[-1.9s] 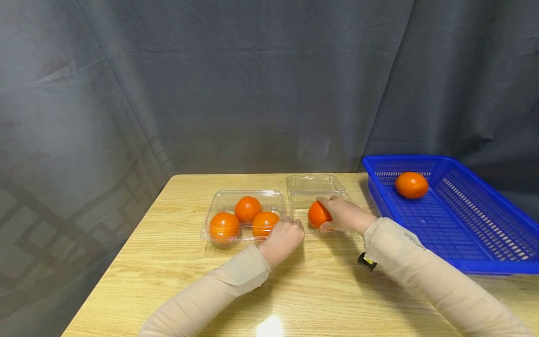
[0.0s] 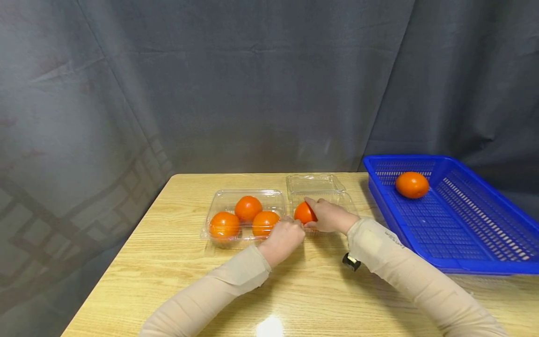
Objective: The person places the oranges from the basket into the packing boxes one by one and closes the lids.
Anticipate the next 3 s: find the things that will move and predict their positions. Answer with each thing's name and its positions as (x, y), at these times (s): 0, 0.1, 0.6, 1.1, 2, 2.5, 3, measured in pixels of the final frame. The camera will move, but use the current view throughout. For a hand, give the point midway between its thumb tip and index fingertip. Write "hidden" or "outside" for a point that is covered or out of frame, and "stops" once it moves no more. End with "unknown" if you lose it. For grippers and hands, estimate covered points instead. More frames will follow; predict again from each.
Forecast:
right hand: (308, 213) (308, 213) (309, 212) (310, 212) (328, 203) (345, 192) unknown

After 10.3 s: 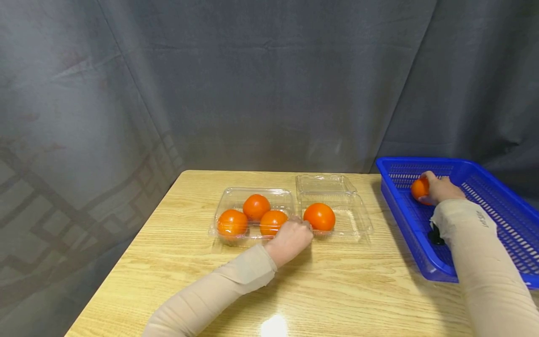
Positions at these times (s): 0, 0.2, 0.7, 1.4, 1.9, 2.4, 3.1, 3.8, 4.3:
orange: (424, 189) (424, 189) (425, 188) (428, 183) (429, 179) (429, 174) (430, 173) (430, 170) hidden
right hand: (430, 190) (431, 189) (431, 187) (433, 181) (435, 177) (434, 173) (435, 171) (436, 167) unknown

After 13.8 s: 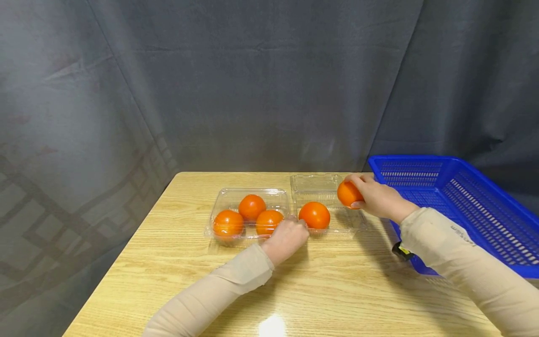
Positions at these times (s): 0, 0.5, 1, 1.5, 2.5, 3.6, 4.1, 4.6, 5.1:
orange: (350, 194) (347, 196) (343, 199) (340, 202) (338, 205) stops
left hand: (302, 232) (301, 232) (301, 231) (301, 232) (302, 231) (302, 232) (301, 232) (300, 230) (314, 185)
right hand: (353, 195) (349, 197) (345, 201) (342, 205) (339, 207) (338, 209) (337, 209) (338, 203) (346, 186)

